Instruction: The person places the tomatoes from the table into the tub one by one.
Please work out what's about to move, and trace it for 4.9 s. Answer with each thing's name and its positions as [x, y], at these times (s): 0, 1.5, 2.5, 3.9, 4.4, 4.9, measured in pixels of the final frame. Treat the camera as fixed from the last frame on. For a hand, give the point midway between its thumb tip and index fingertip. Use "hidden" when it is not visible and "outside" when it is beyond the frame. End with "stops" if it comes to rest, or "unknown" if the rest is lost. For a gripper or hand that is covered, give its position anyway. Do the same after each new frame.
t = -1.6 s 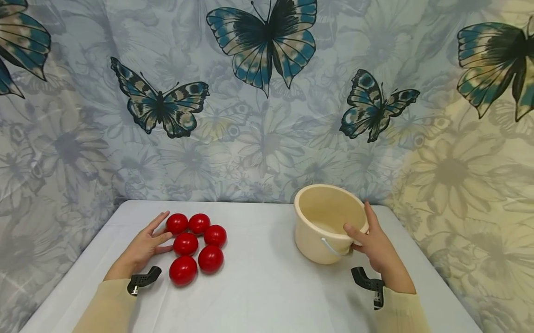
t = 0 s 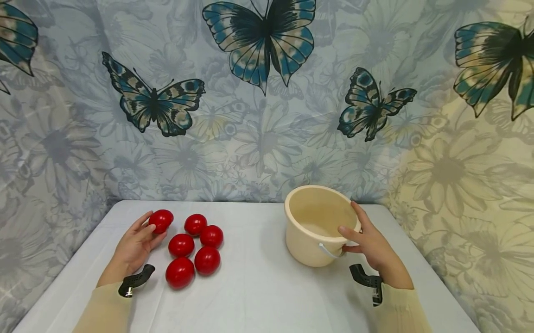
red tomato: [161, 220] [272, 196] [314, 209] [328, 237] stops
left hand: [160, 217] [279, 193] [323, 206] [317, 220] [229, 235] [168, 260]

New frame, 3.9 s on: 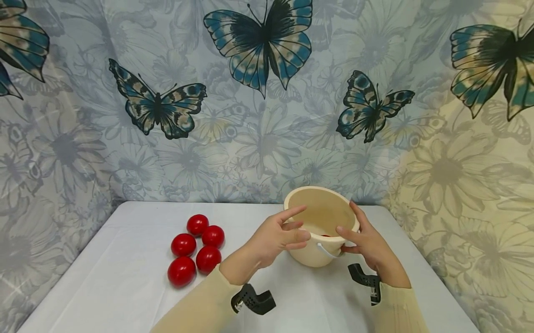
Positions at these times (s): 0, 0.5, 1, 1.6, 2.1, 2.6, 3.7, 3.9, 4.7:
left hand: [314, 220] [228, 234] [170, 259] [177, 270] [185, 272] [188, 273] [184, 272] stops

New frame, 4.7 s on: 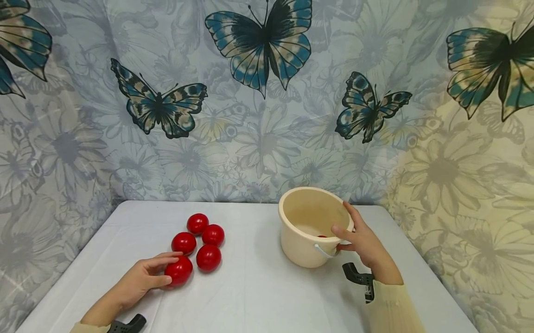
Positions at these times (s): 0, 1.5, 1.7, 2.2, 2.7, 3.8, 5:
red tomato: [178, 271] [224, 220] [235, 214] [262, 203] [287, 202] [301, 220] hidden
left hand: [185, 269] [227, 215] [238, 209] [267, 199] [294, 198] [301, 193] [285, 205]

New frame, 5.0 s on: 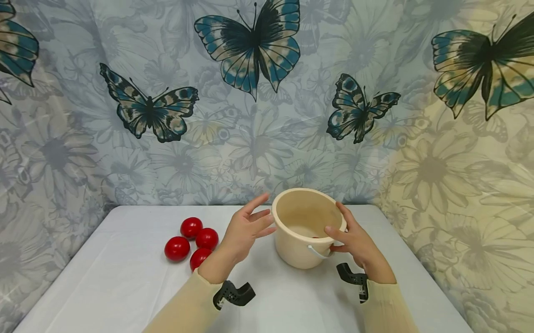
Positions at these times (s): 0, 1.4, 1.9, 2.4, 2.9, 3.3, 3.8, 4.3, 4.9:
red tomato: [177, 249] [177, 249] [177, 249] [177, 248] [177, 248] [177, 249] [175, 248] [174, 248] [165, 235]
left hand: [278, 206] [167, 231] [176, 247] [185, 246] [184, 247] [183, 247] [180, 245] [178, 244] [166, 232]

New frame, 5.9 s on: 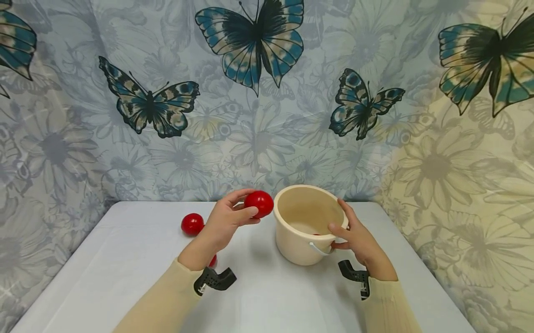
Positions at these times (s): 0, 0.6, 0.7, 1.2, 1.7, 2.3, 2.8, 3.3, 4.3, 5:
red tomato: [259, 204] [292, 199] [297, 200] [307, 199] [314, 206] [293, 224] stops
left hand: [263, 199] [300, 195] [305, 196] [316, 196] [315, 196] [313, 196] [297, 213] [236, 211] [199, 248] [207, 257]

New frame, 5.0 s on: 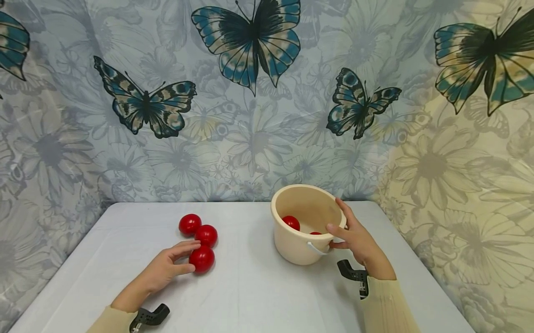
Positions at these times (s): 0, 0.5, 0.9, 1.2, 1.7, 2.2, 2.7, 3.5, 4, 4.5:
red tomato: [201, 259] [200, 260] [199, 261] [200, 261] [199, 260] [201, 261] [208, 258] [224, 242] [244, 219] [274, 197]
left hand: [205, 257] [205, 259] [207, 261] [209, 263] [207, 260] [207, 261] [212, 255] [227, 238] [245, 214] [282, 194]

